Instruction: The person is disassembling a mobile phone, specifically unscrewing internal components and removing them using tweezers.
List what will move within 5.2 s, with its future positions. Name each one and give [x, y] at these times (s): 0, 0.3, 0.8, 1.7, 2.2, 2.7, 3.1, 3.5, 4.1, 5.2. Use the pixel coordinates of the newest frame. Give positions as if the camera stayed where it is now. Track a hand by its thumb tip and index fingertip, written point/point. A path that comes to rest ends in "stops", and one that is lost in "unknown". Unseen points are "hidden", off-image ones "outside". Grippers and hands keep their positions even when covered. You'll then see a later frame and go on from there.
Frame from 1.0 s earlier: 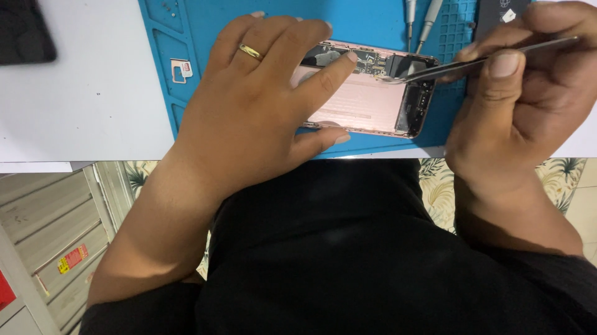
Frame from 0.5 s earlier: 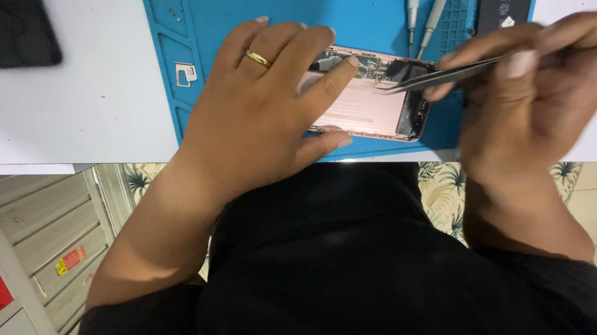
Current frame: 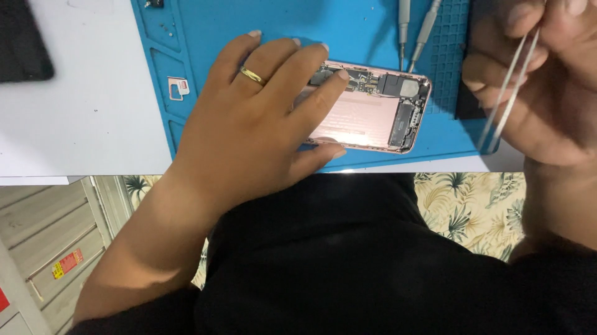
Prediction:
curved metal tweezers: [513, 84] [462, 37] [456, 47] [461, 36] [463, 40] [467, 40] [477, 33] [525, 12] [407, 131] [400, 148]
opened pink phone housing: [343, 105] [344, 102] [340, 100] [347, 97] stops
left hand: [340, 148]/[337, 79] [344, 142]/[335, 76] [344, 142]/[337, 73] [357, 140]/[342, 79] [379, 146]/[358, 91] [379, 144]/[360, 90] [380, 140]/[362, 88] [381, 137]/[361, 86] [377, 132]/[364, 85] [378, 122]/[365, 87]
right hand: [554, 5]/[523, 29] outside/[482, 0] [420, 67]/[444, 36] [419, 59]/[440, 36] [420, 60]/[452, 28] [421, 59]/[454, 27] [433, 51]/[463, 16] [464, 45]/[457, 23] [398, 112]/[385, 95] [384, 100]/[383, 93]

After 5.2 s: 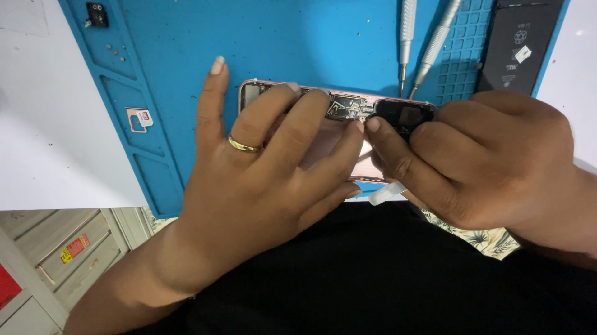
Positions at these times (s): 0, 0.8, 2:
curved metal tweezers: [394, 189] [395, 193] [381, 178]
opened pink phone housing: [334, 131] [334, 132] [312, 134]
left hand: [367, 170]/[353, 128] [369, 177]/[349, 129] [326, 174]/[312, 123]
right hand: [379, 130]/[378, 124] [376, 128]/[392, 134] [364, 187]/[343, 114]

